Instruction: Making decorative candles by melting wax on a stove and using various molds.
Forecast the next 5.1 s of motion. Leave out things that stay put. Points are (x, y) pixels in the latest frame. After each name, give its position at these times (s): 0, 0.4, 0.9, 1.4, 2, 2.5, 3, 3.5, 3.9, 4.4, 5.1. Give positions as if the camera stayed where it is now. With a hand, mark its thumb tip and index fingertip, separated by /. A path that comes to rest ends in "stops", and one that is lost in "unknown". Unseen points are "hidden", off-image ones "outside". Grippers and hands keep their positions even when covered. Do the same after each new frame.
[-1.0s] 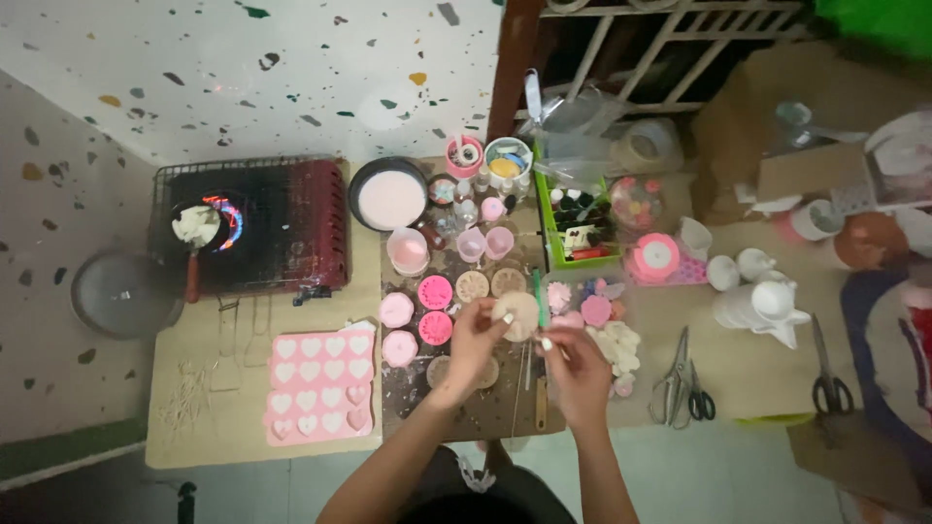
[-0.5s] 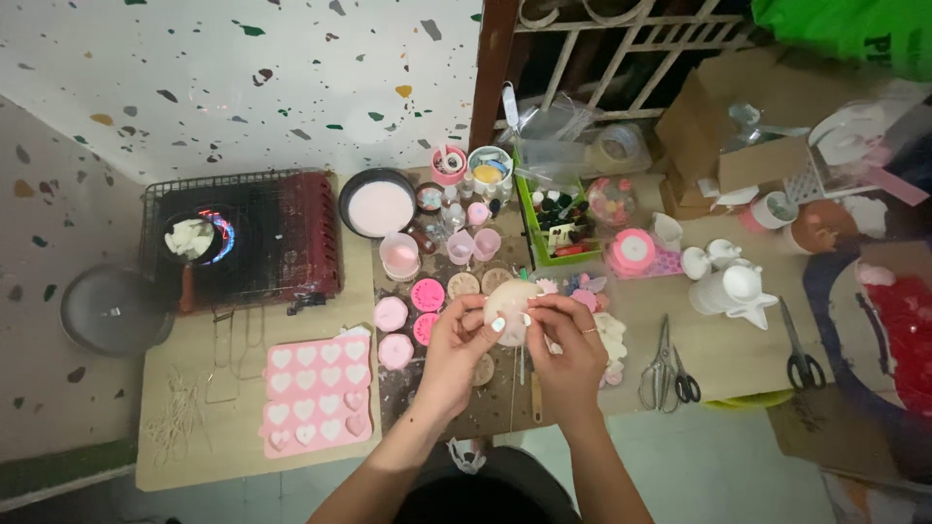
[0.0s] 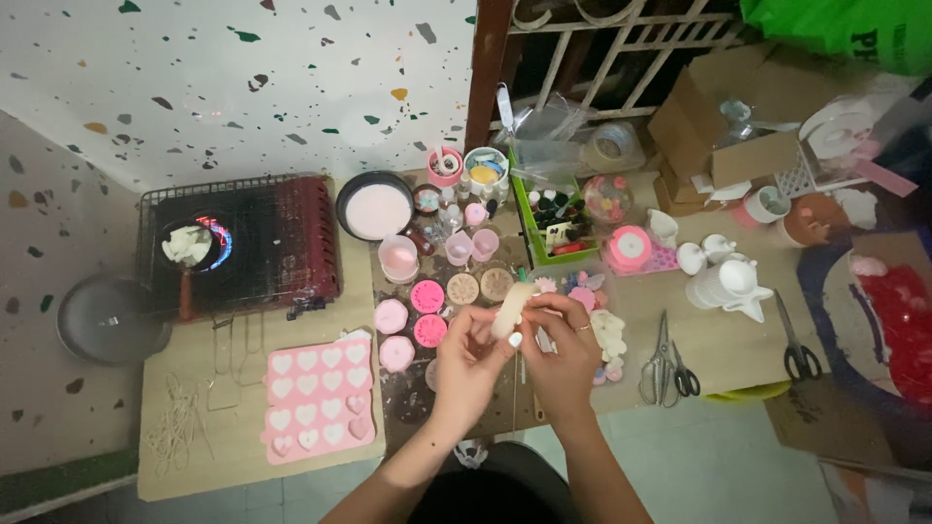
round beige silicone mold: (511, 310) (506, 314) (473, 306) (419, 366) (465, 329) (451, 318) (451, 318) (451, 318) (451, 318) (442, 321) (428, 325)
round hot pink silicone mold: (430, 330) (430, 330) (430, 330) (430, 330) (430, 330) (430, 330) (430, 330) (373, 421) (400, 421) (413, 419) (416, 406)
round hot pink silicone mold: hidden hidden hidden (470, 319) (488, 314) (478, 302) (467, 305) stops
left hand: (516, 337)/(503, 321) (512, 338)/(502, 323) (475, 327)/(465, 312) (411, 367)/(405, 367) (453, 325)/(449, 317) (411, 299)/(401, 288) (409, 292)/(401, 283) (359, 413)/(351, 404) (383, 421)/(375, 414) (401, 418)/(393, 412) (401, 411)/(395, 405)
right hand: (524, 322)/(528, 313) (516, 324)/(516, 315) (487, 318)/(485, 309) (477, 332)/(491, 337) (501, 332)/(511, 328) (490, 328)/(498, 321) (429, 320)/(426, 309) (432, 286)/(436, 285) (459, 301)/(462, 300) (416, 309)/(426, 293) (437, 317)/(441, 315)

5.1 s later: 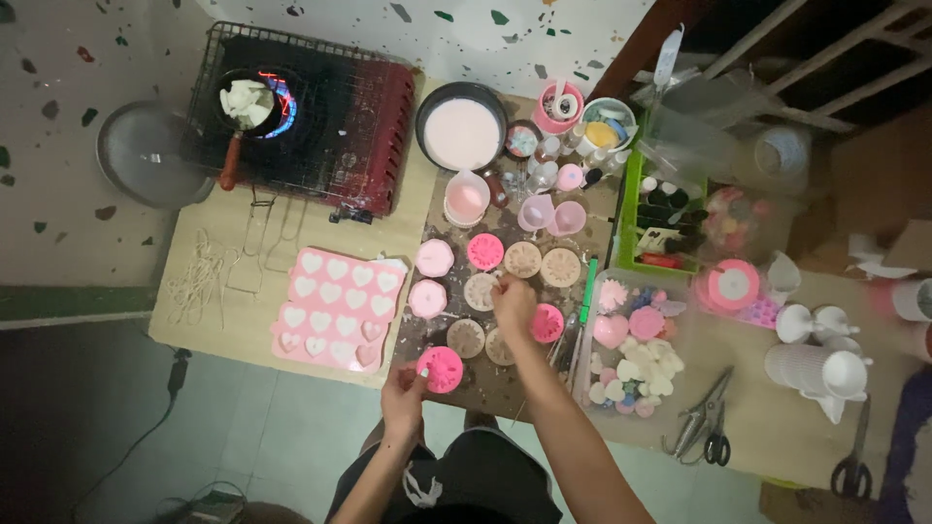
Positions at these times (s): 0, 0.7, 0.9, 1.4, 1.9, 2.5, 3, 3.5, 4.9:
round hot pink silicone mold: (440, 370) (501, 324) (504, 302) stops
left hand: (423, 374)/(420, 364) (483, 325)/(479, 316) (468, 303)/(474, 290) (469, 315)/(472, 296) (467, 311)/(475, 285) (467, 319)/(473, 300) (464, 363)/(458, 324) (473, 363)/(447, 317) (188, 377)/(194, 381)
right hand: (495, 286)/(500, 285) (509, 319)/(512, 310) (516, 303)/(520, 296) (525, 299)/(532, 294) (553, 306)/(550, 301) (515, 333)/(506, 313) (535, 326)/(555, 291) (515, 349)/(525, 353) (571, 408)/(574, 409)

